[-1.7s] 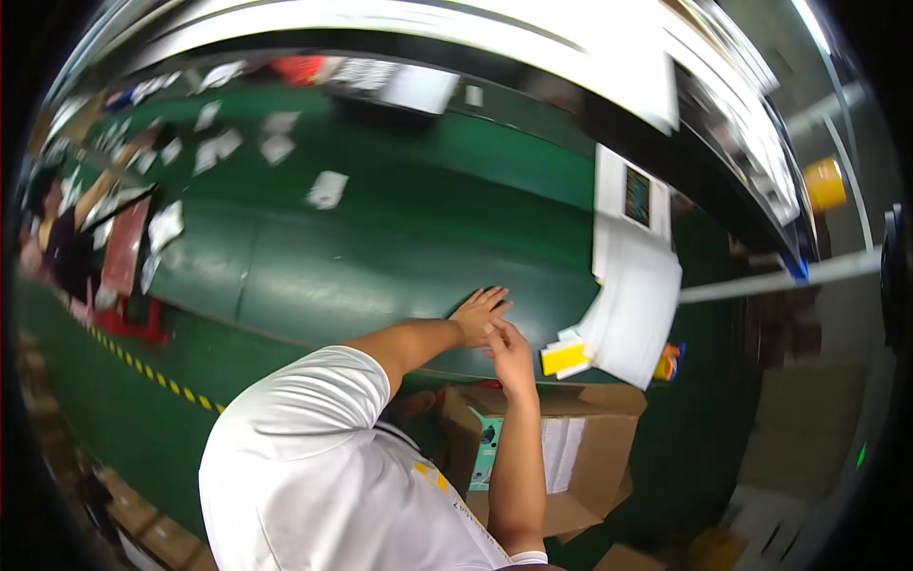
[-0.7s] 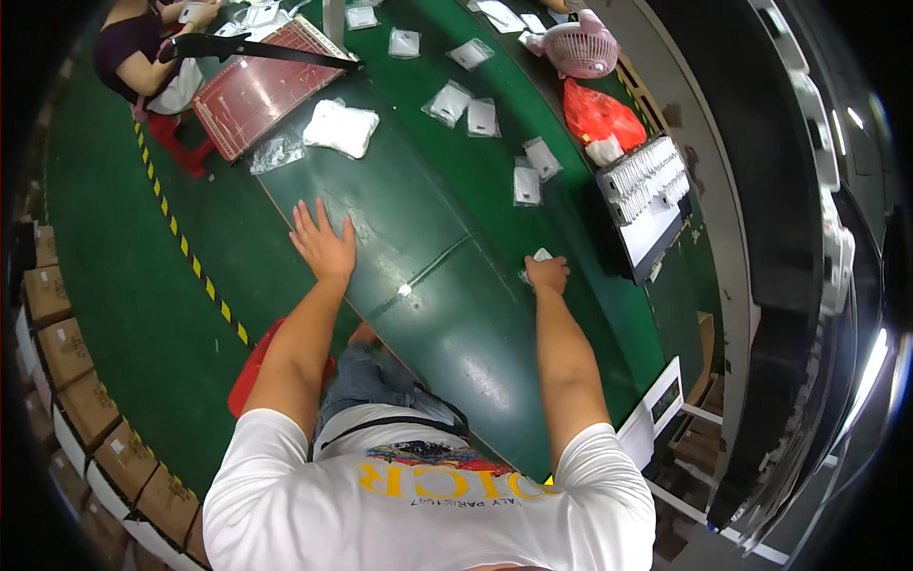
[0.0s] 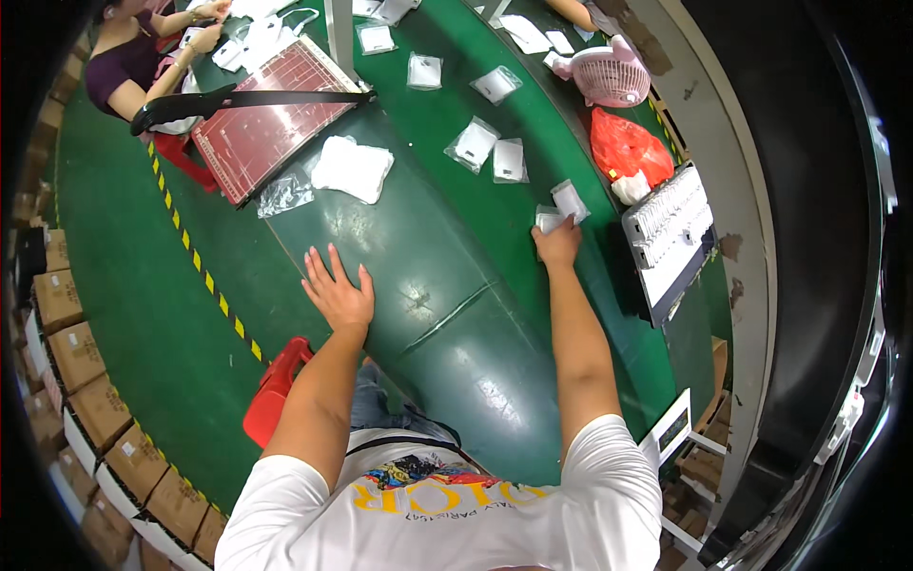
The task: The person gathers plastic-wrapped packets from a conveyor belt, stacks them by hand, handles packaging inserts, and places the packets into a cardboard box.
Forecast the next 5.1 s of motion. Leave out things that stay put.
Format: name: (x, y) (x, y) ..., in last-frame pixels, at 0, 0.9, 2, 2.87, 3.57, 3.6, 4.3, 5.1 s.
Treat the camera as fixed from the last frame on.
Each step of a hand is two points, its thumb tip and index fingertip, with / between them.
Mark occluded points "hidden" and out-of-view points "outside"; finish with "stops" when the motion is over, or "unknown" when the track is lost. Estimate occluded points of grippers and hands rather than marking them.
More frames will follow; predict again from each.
stack of plastic-wrapped white packets: (551, 223) (514, 161) (518, 99) (495, 99) (483, 356) (484, 361) (508, 418) (492, 411)
right hand: (536, 227)/(578, 214) (507, 170)/(550, 155) (493, 101)/(547, 90) (495, 124)/(528, 78) (472, 365)/(530, 323) (468, 374)/(522, 330) (510, 407)/(526, 395) (478, 403)/(497, 388)

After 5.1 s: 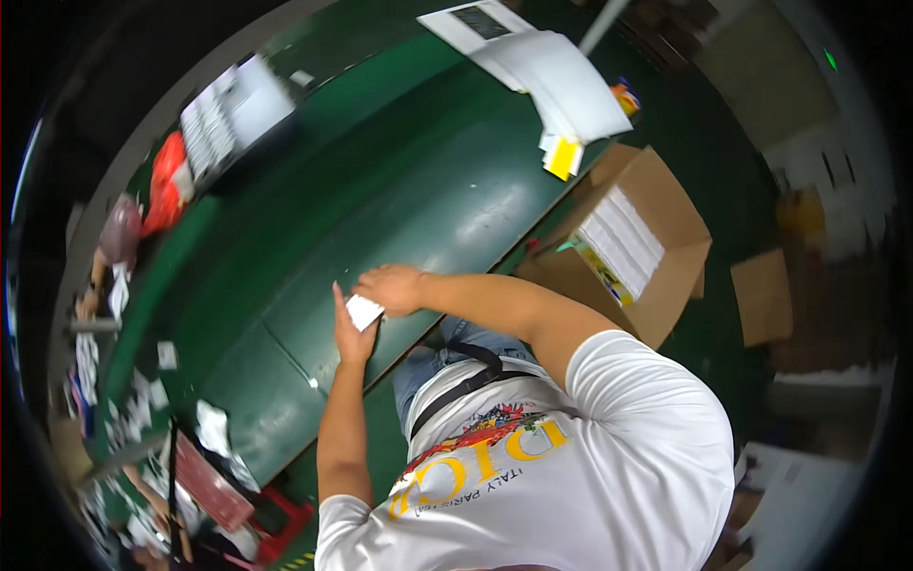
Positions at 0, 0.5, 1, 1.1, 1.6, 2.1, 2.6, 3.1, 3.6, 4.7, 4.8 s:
stack of plastic-wrapped white packets: (364, 310) (441, 253) (592, 254) (576, 258) (556, 254) (554, 253) (558, 251) (563, 250) (563, 250) hidden hidden
left hand: (380, 313)/(334, 283) (435, 277)/(406, 220) (524, 261)/(507, 217) (507, 266)/(487, 226) (462, 301)/(429, 274) (466, 300)/(438, 275) (465, 303)/(438, 278) (468, 298)/(438, 279) (450, 309)/(433, 301) (307, 439)/(317, 427) (282, 448)/(295, 440)
right hand: (381, 308)/(362, 291) (447, 273)/(443, 243) (578, 265)/(593, 273) (563, 269)/(579, 280) (542, 263)/(558, 268) (538, 272)/(554, 265) (538, 272)/(566, 260) (536, 288)/(560, 279) (561, 284)/(565, 288) (444, 223)/(435, 208) (398, 240)/(389, 227)

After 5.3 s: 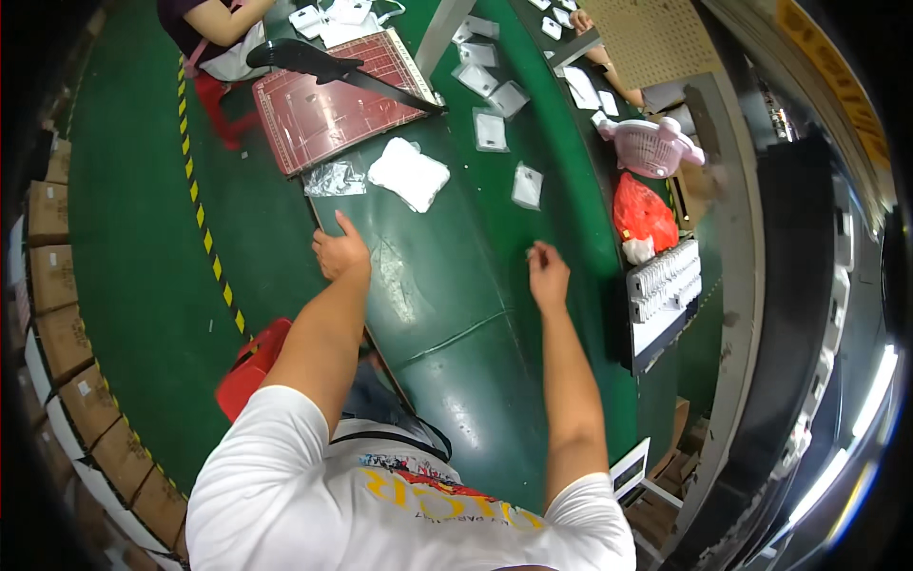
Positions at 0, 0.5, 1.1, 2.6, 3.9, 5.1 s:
stack of plastic-wrapped white packets: (528, 186) (523, 193) (515, 213) (517, 127) (502, 91) (465, 409)
left hand: (339, 213)/(319, 234) (338, 216)/(318, 236) (338, 218)/(318, 239) (340, 228)/(321, 244) (345, 232)/(325, 246) (455, 401)/(459, 373)
right hand: (532, 256)/(538, 247) (530, 216)/(534, 212) (531, 218)/(519, 201) (510, 122)/(547, 121) (489, 98)/(529, 82) (444, 421)/(492, 383)

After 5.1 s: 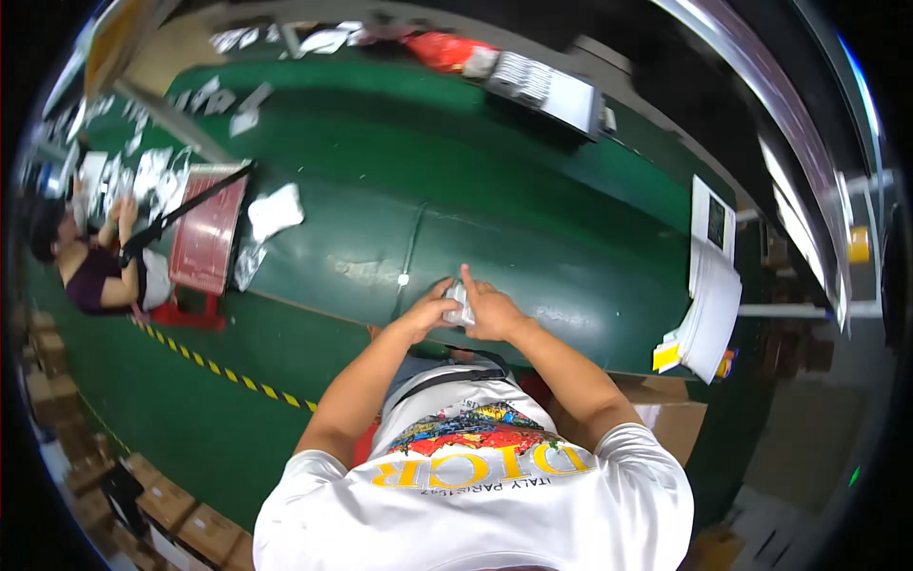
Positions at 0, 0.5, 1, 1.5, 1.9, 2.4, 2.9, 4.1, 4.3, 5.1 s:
stack of plastic-wrapped white packets: (458, 303) (519, 312) (533, 305) (524, 305) (511, 301) (537, 295) (644, 423) (584, 398) stops
left hand: (460, 305)/(454, 283) (516, 328)/(510, 286) (521, 317)/(526, 272) (515, 307)/(518, 285) (505, 304)/(511, 280) (472, 330)/(474, 296) (451, 327)/(462, 301) (449, 349)/(433, 321) (449, 351)/(433, 322) (456, 359)/(439, 327)
right hand: (472, 329)/(470, 264) (523, 322)/(540, 283) (544, 300)/(549, 283) (529, 307)/(538, 290) (517, 304)/(517, 290) (532, 307)/(545, 297) (638, 417)/(639, 426) (582, 395)/(574, 405) (573, 398)/(581, 405) (561, 400)/(573, 413)

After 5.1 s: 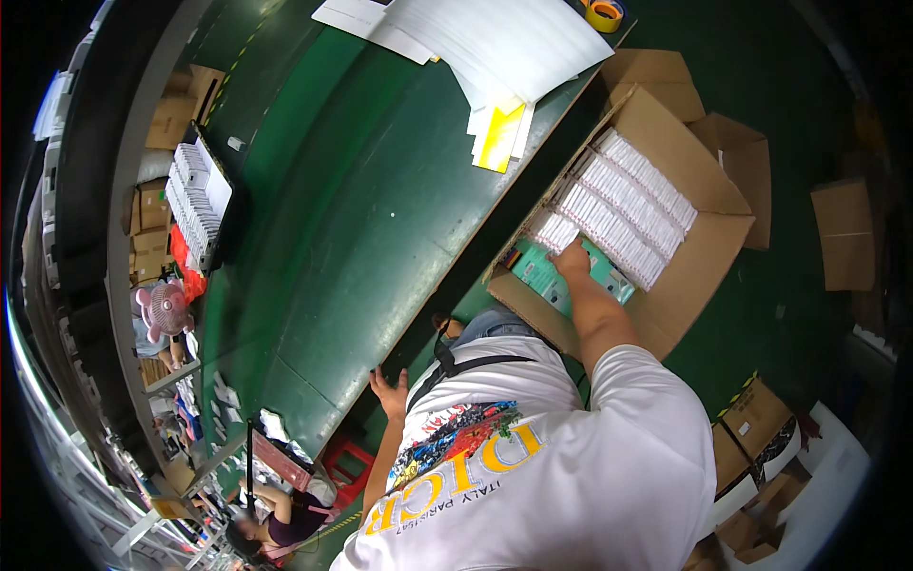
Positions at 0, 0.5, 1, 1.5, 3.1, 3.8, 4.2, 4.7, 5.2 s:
left hand: (404, 370)/(377, 366) (411, 370)/(384, 365) (416, 372)/(393, 366) (419, 378)/(398, 372) (416, 370)/(415, 374) (392, 399)/(405, 395) (334, 401)/(348, 416) stops
right hand: (546, 258)/(579, 244) (553, 269)/(580, 250) (556, 260)/(575, 252) (555, 261)/(576, 251) (405, 237)/(415, 224) (409, 212)/(416, 225) (415, 210)/(424, 224) (416, 208)/(425, 224) (420, 199)/(432, 215)

